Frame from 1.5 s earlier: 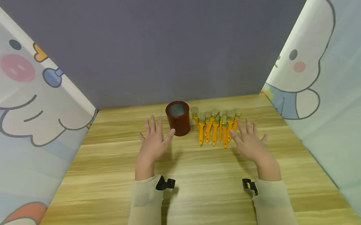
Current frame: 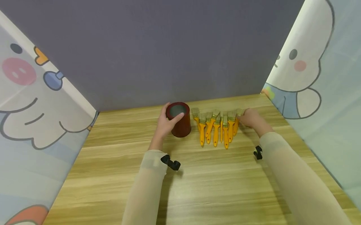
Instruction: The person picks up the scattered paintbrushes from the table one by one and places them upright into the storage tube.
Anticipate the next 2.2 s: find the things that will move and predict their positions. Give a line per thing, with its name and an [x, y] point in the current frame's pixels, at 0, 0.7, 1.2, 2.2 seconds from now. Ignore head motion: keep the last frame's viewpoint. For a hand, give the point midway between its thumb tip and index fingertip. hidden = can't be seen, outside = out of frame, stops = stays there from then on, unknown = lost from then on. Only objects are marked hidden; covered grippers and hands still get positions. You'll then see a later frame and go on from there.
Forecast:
narrow orange-handled paintbrush: [236, 122] [237, 123] [244, 118] [222, 91]
right hand: [243, 121] [243, 120] [243, 112] [222, 86]

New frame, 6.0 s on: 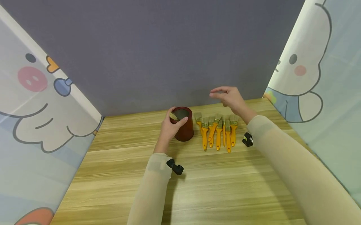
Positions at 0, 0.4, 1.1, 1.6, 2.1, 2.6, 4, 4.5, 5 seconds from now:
wide orange-handled paintbrush: [234, 130] [234, 130] [234, 130] [234, 130] [242, 130] [253, 134] [244, 122] [220, 104] [197, 90]
right hand: [211, 92] [227, 96] [240, 109] [238, 119] [237, 127] [240, 127] [242, 106] [225, 94] [198, 84]

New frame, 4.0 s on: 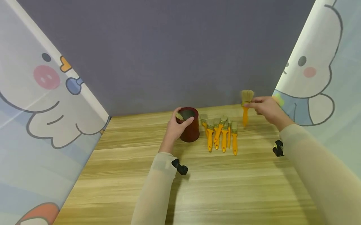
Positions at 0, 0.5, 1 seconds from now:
wide orange-handled paintbrush: [246, 108] [226, 95] [204, 86]
right hand: [249, 107] [231, 94] [204, 84]

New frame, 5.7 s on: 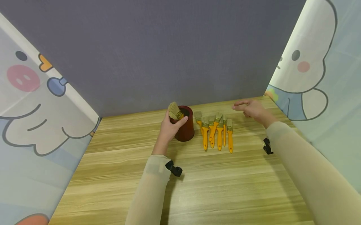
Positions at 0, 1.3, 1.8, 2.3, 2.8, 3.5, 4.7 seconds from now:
narrow orange-handled paintbrush: [230, 134] [230, 134] [230, 134] [230, 134] [230, 135] [240, 131] [203, 94]
right hand: [235, 106] [237, 113] [239, 115] [233, 125] [234, 130] [237, 125] [201, 89]

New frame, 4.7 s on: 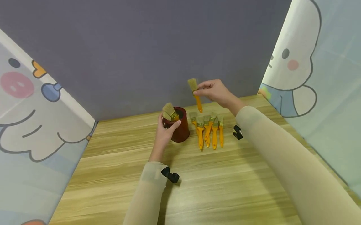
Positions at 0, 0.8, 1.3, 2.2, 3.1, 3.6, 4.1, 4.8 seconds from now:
narrow orange-handled paintbrush: [196, 94] [176, 103] [179, 108] [176, 109] stops
right hand: [194, 90] [173, 99] [176, 106] [184, 101] [216, 108] [225, 121] stops

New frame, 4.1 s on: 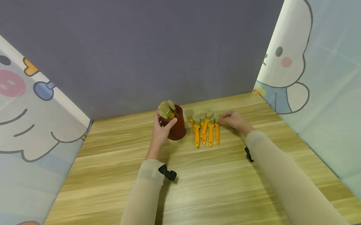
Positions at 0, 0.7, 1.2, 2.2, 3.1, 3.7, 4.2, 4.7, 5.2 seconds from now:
narrow orange-handled paintbrush: [217, 128] [217, 127] [221, 129] [223, 125] [208, 94] [190, 88] [173, 90] [171, 102] [172, 109]
right hand: [220, 120] [221, 122] [222, 123] [226, 119] [207, 90] [189, 82] [170, 84] [168, 98] [169, 108]

